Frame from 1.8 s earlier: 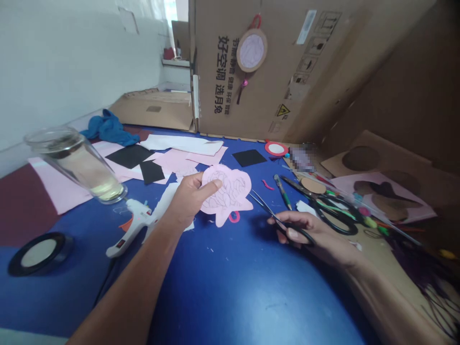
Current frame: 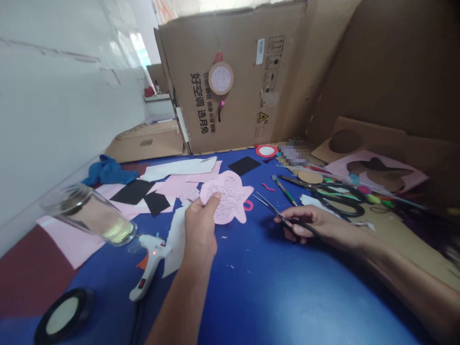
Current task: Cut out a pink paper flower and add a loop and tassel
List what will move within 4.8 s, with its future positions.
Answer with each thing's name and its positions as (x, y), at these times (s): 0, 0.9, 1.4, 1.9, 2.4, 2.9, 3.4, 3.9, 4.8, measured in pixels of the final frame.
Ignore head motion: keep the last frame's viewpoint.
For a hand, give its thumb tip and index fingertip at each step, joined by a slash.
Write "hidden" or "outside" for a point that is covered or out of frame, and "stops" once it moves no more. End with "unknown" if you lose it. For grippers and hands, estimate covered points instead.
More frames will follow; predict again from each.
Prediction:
pink paper flower with loop and tassel: (227, 197) (232, 208) stops
small black-handled scissors: (283, 218) (287, 228) stops
left hand: (221, 193)/(219, 189) (228, 199)/(227, 201) stops
right hand: (288, 231)/(273, 224) (289, 241)/(275, 231) stops

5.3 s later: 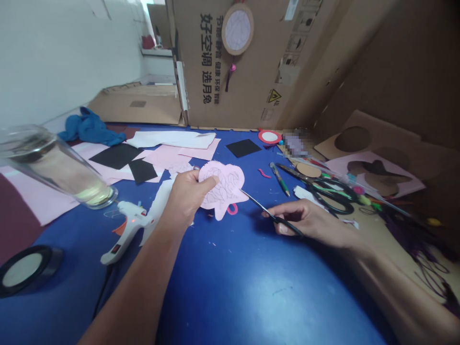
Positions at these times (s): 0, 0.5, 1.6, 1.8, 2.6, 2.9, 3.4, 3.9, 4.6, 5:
pink paper flower with loop and tassel: (223, 188) (222, 186) (222, 186) (222, 186) (222, 186) (222, 186) (223, 187) (223, 187) (218, 182) (219, 178)
small black-handled scissors: (273, 217) (274, 218) (275, 217) (275, 217) (275, 217) (275, 217) (275, 217) (274, 217) (272, 212) (260, 214)
left hand: (221, 178)/(219, 181) (220, 177)/(219, 178) (221, 176)/(219, 179) (221, 176)/(219, 179) (220, 176)/(220, 176) (221, 176)/(219, 177) (221, 176)/(220, 177) (221, 176)/(220, 178) (218, 173)/(216, 173) (217, 171)/(215, 168)
right hand: (273, 230)/(260, 219) (275, 231)/(261, 219) (276, 231)/(261, 218) (275, 232)/(261, 219) (275, 231)/(261, 219) (275, 230)/(260, 219) (275, 231)/(260, 218) (274, 229)/(260, 218) (268, 219)/(261, 210) (273, 224)/(262, 220)

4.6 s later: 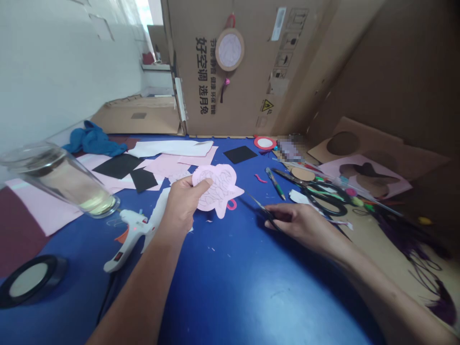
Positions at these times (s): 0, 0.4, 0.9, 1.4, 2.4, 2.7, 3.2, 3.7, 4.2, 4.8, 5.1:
pink paper flower with loop and tassel: (216, 189) (217, 185) (219, 183) (218, 184) (250, 178) (239, 185) (233, 172) (239, 172) (243, 169) stops
small black-handled scissors: (269, 216) (258, 218) (252, 223) stops
left hand: (215, 180)/(214, 180) (215, 178)/(213, 175) (215, 177)/(213, 172) (218, 177)/(218, 174) (219, 177)/(217, 176) (226, 180)/(223, 184) (219, 172)/(217, 178) (230, 179)/(228, 188) (241, 189)/(236, 188) (227, 173)/(230, 187) (240, 191)/(233, 193)
right hand: (266, 223)/(259, 215) (271, 228)/(260, 224) (264, 231)/(252, 220) (231, 177)/(239, 184) (244, 163)/(256, 170) (231, 165)/(239, 165) (241, 179)/(245, 184) (249, 178)/(255, 187) (252, 176)/(258, 184) stops

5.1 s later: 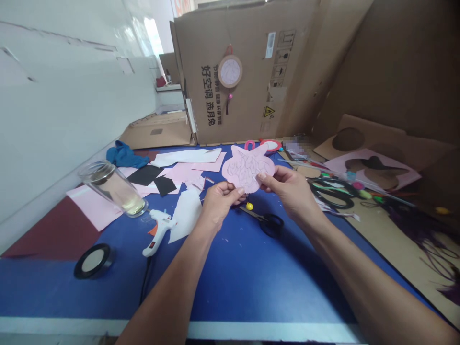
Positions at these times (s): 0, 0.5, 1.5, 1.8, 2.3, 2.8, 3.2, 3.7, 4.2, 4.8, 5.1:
pink paper flower with loop and tassel: (248, 169) (250, 168) (243, 168) (241, 168) (240, 169) (233, 174) (216, 166) (203, 163) (195, 164) (201, 167) (203, 169)
small black-handled scissors: (263, 220) (263, 220) (263, 220) (263, 220) (263, 220) (263, 220) (261, 217) (254, 214) (248, 194) (239, 192) (238, 193)
left hand: (246, 188)/(240, 190) (244, 190)/(240, 192) (246, 190)/(242, 195) (245, 189)/(242, 193) (247, 190)/(246, 192) (240, 183)/(234, 176) (223, 175)/(218, 167) (213, 172)/(204, 161) (203, 170)/(195, 162) (211, 173)/(200, 166) (210, 173)/(202, 171)
right hand: (256, 174)/(263, 180) (258, 173)/(264, 179) (256, 175)/(258, 179) (248, 185)/(252, 180) (247, 186)/(248, 181) (247, 190)/(247, 186) (272, 226)/(261, 218) (267, 221)/(255, 215) (248, 205)/(241, 197) (234, 199)/(232, 195) (229, 199)/(231, 197)

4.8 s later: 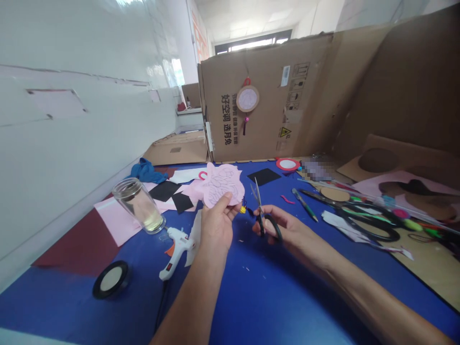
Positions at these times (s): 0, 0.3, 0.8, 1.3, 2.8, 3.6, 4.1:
pink paper flower with loop and tassel: (223, 186) (224, 188) (227, 192) (228, 192) (231, 195) stops
left hand: (232, 192)/(221, 184) (231, 192)/(223, 190) (237, 196)/(226, 190) (238, 197)/(227, 193) (238, 200)/(232, 196) stops

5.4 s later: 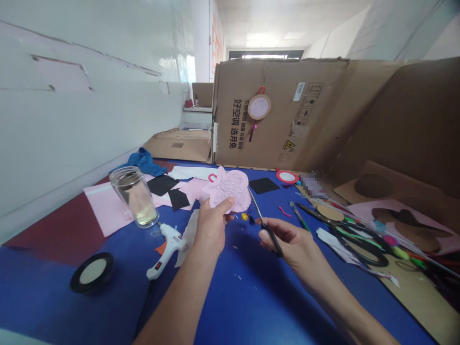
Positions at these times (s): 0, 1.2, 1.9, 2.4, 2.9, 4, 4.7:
pink paper flower with loop and tassel: (229, 191) (228, 190) (226, 188) (228, 187) (228, 187) (254, 205) (258, 207)
small black-handled scissors: (263, 223) (262, 224) (267, 222) (267, 222) (279, 216) (286, 260) (286, 260)
left hand: (237, 198)/(226, 188) (234, 197)/(227, 191) (233, 196)/(225, 188) (233, 194)/(227, 189) (231, 193)/(226, 188) (254, 210)/(246, 207) (258, 213)/(251, 209)
right hand: (257, 231)/(254, 224) (255, 234)/(253, 226) (258, 230)/(258, 220) (258, 231)/(259, 223) (270, 225)/(268, 214) (289, 271)/(272, 262) (289, 271)/(274, 263)

